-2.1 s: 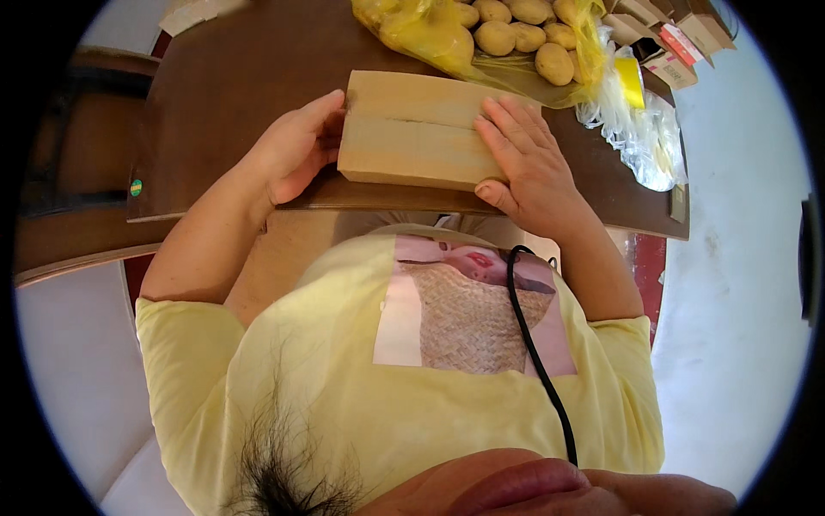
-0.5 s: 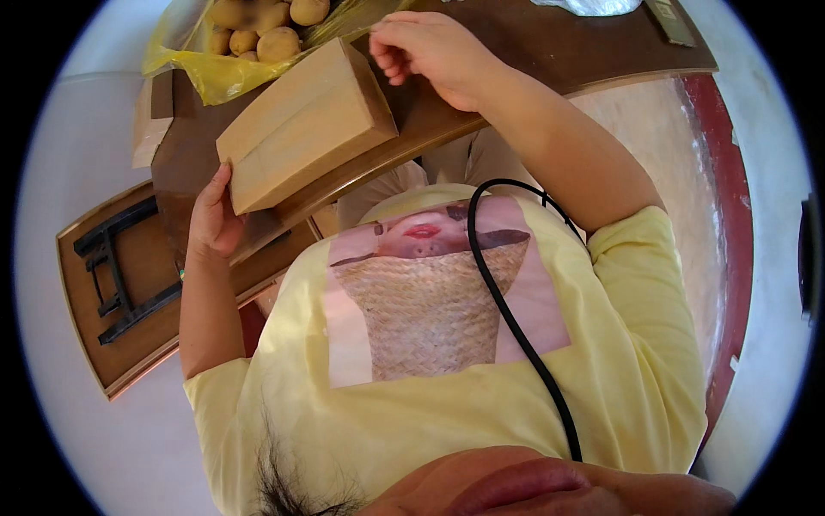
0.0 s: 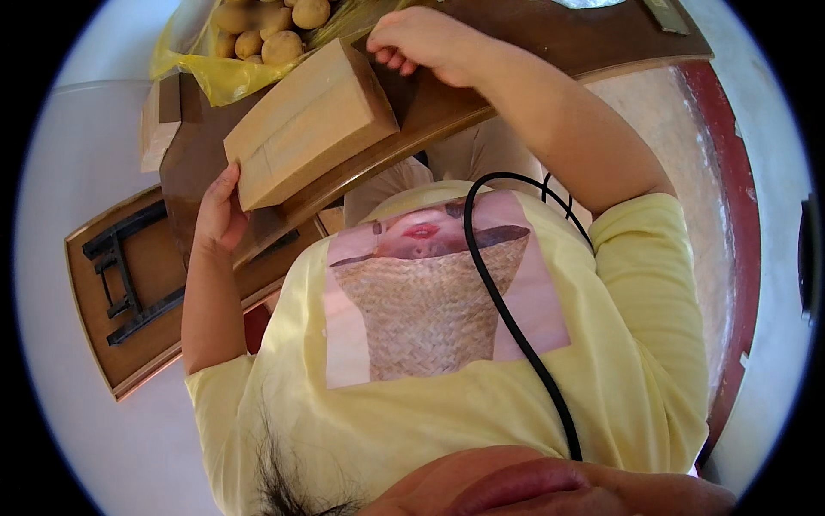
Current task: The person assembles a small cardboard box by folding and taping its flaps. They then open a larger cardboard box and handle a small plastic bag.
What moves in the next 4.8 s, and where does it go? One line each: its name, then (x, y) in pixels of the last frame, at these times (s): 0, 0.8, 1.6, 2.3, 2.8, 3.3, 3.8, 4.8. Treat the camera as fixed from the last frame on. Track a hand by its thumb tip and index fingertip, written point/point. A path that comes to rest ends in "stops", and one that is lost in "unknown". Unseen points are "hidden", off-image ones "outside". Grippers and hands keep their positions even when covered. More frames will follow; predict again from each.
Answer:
left hand: (232, 161)/(251, 155) (251, 180)/(219, 154) (268, 199)/(252, 177) (275, 196)/(234, 172) (268, 200)/(245, 177) stops
right hand: (367, 51)/(370, 57) (348, 145)/(316, 97) (356, 161)/(317, 124) (291, 213)/(243, 186) (380, 158)/(338, 103) (404, 132)/(379, 79) (368, 121)/(346, 57) (336, 136)/(313, 88)

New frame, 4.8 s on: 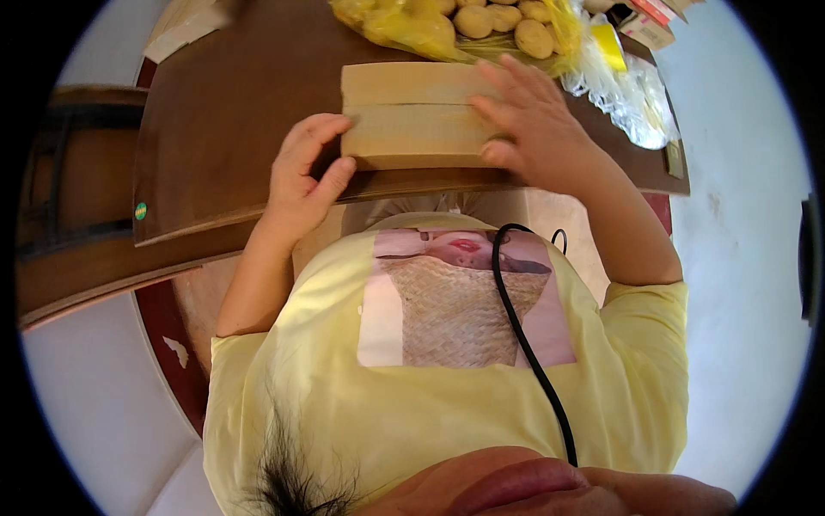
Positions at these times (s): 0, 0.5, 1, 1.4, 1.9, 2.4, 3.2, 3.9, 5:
left hand: (347, 162)/(345, 124) (399, 133)/(387, 71) (408, 135)/(389, 75) unknown
right hand: (482, 147)/(480, 95) (525, 150)/(519, 128) (510, 142)/(504, 126) (520, 142)/(507, 113) (513, 159)/(505, 143) (515, 169)/(505, 145) (521, 149)/(511, 134) (546, 103)/(552, 83) (523, 105)/(531, 74)

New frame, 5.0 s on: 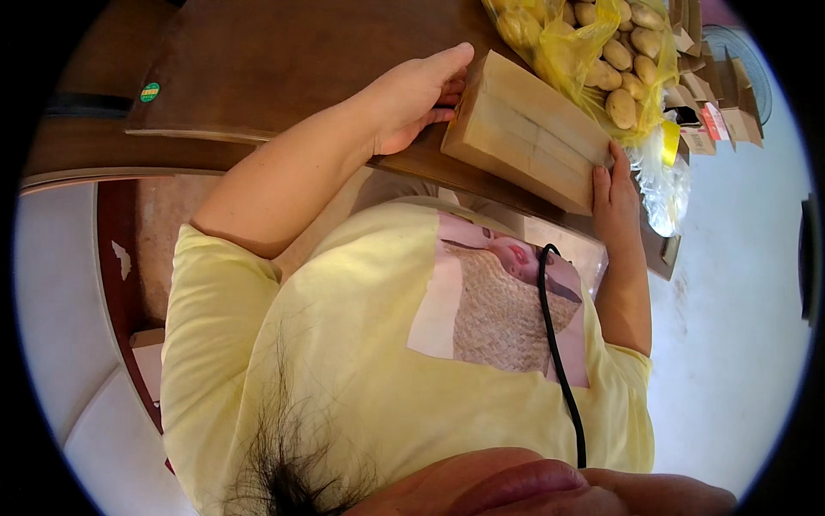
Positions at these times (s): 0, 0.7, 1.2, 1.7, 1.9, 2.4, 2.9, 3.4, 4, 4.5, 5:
small taped brown cardboard box: (528, 132) (527, 132) (529, 129) (527, 130) (527, 131) (528, 132) (529, 130) (527, 132) (530, 130) (527, 130) (545, 144)
left hand: (472, 47)/(465, 75) (459, 40)/(466, 70) (419, 35)/(447, 68) (444, 58)/(459, 88) (437, 63)/(457, 91) (445, 39)/(455, 64) (450, 32)/(457, 58) (477, 40)/(475, 63) (442, 44)/(457, 58) (445, 104)/(453, 91) (509, 148)/(532, 76)
right hand: (601, 165)/(615, 141) (600, 165)/(614, 142) (601, 165)/(615, 142) (601, 164)/(615, 141) (601, 165)/(615, 141) (601, 165)/(615, 141) (601, 165)/(615, 142) (602, 165)/(614, 141) (600, 164)/(615, 141) (597, 164)/(611, 144) (619, 163)/(603, 151)

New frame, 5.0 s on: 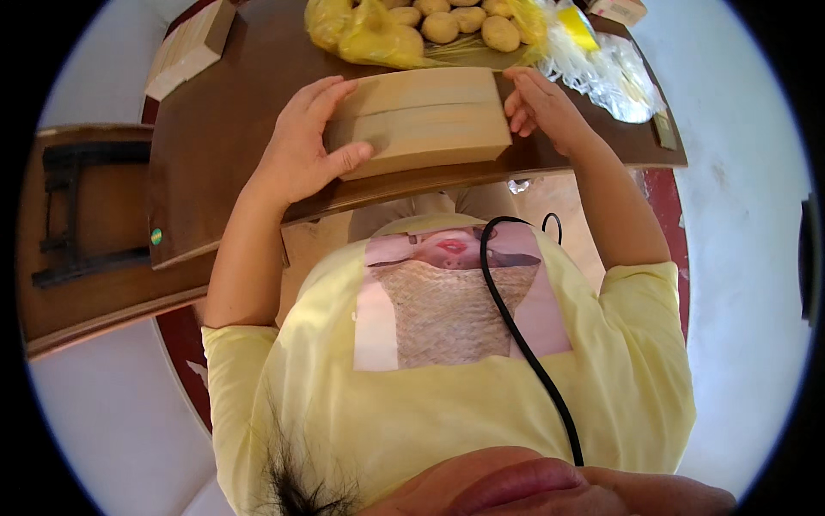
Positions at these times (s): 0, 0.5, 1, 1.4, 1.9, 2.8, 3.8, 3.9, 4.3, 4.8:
small taped brown cardboard box: (415, 121) (421, 120) (419, 121) (407, 122) (407, 124) (235, 101) (235, 20) (236, 19) (233, 19) (232, 12)
left hand: (365, 151)/(347, 85) (375, 190)/(367, 88) (373, 181)/(369, 91) (351, 154)/(328, 70) (366, 173)/(384, 84) (224, 137)/(200, 98) (247, 17)/(228, 23) (247, 16)/(225, 23) (244, 20)/(223, 28) (261, 18)/(240, 14)
right hand: (512, 82)/(500, 84) (499, 119)/(495, 116) (479, 130)/(471, 123) (500, 111)/(495, 107) (500, 147)/(496, 136) (546, 130)/(543, 124) (561, 137)/(559, 129) (561, 137)/(559, 129) (559, 140)/(557, 130) (558, 132)/(556, 125)

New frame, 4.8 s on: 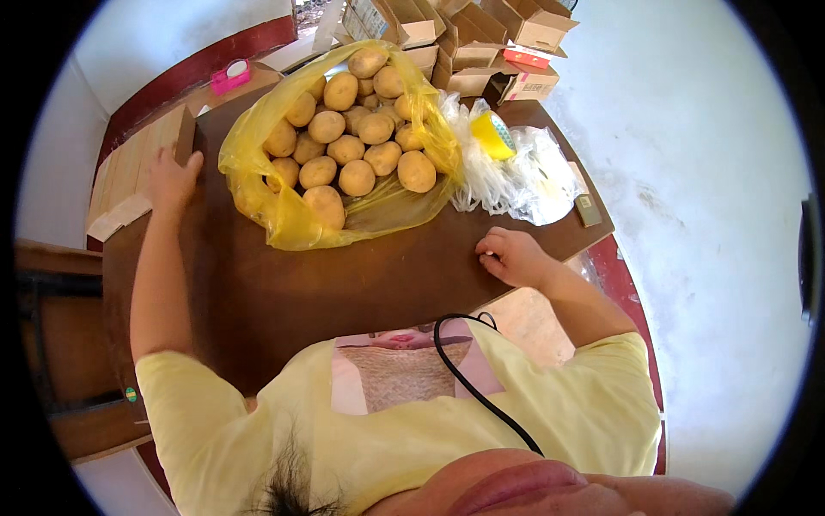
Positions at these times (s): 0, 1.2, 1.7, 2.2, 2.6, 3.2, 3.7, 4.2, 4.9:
open brown cardboard box with flaps: (531, 21) outside outside (351, 344) (391, 309) (369, 300) (366, 279) stops
left hand: (193, 158)/(173, 149) (199, 326)/(183, 303) (248, 362)/(239, 342) (357, 479)/(376, 480) (352, 318)/(362, 278) (340, 338)/(330, 254) (357, 332)/(345, 242) (343, 325)/(321, 241) (323, 334)/(309, 244)
right hand: (487, 257)/(485, 251) (542, 5)/(547, 8) (531, 23)/outside (438, 310)/(430, 304) (455, 287)/(445, 280) (424, 308)/(397, 234) (433, 307)/(396, 222) (419, 305)/(391, 220) (412, 305)/(385, 220)

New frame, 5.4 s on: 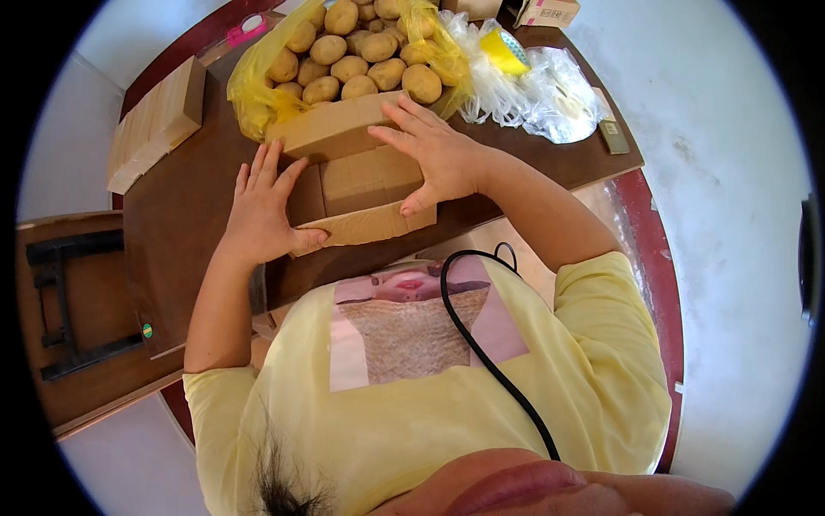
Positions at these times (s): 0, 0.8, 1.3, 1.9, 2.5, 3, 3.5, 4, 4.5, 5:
open brown cardboard box with flaps: (353, 174) (352, 179) (351, 180) (371, 187) (372, 186) (374, 187) (372, 171) (356, 170) (355, 172) (359, 180)
left hand: (323, 239)/(301, 160) (328, 241)/(306, 159) (345, 194)/(360, 174) (327, 209)/(335, 212) (331, 203)/(334, 194) (334, 219)/(343, 181) (380, 180)/(398, 142) (393, 196)/(407, 128) (393, 199)/(402, 125) (412, 131)/(414, 90)
right hand: (405, 208)/(376, 128) (419, 203)/(388, 138) (451, 128)/(444, 115) (448, 165)/(431, 175) (430, 188)/(415, 174) (421, 194)/(404, 171) (491, 115)/(485, 99) (476, 146)/(468, 129) (465, 154)/(452, 113) (515, 84)/(512, 71)

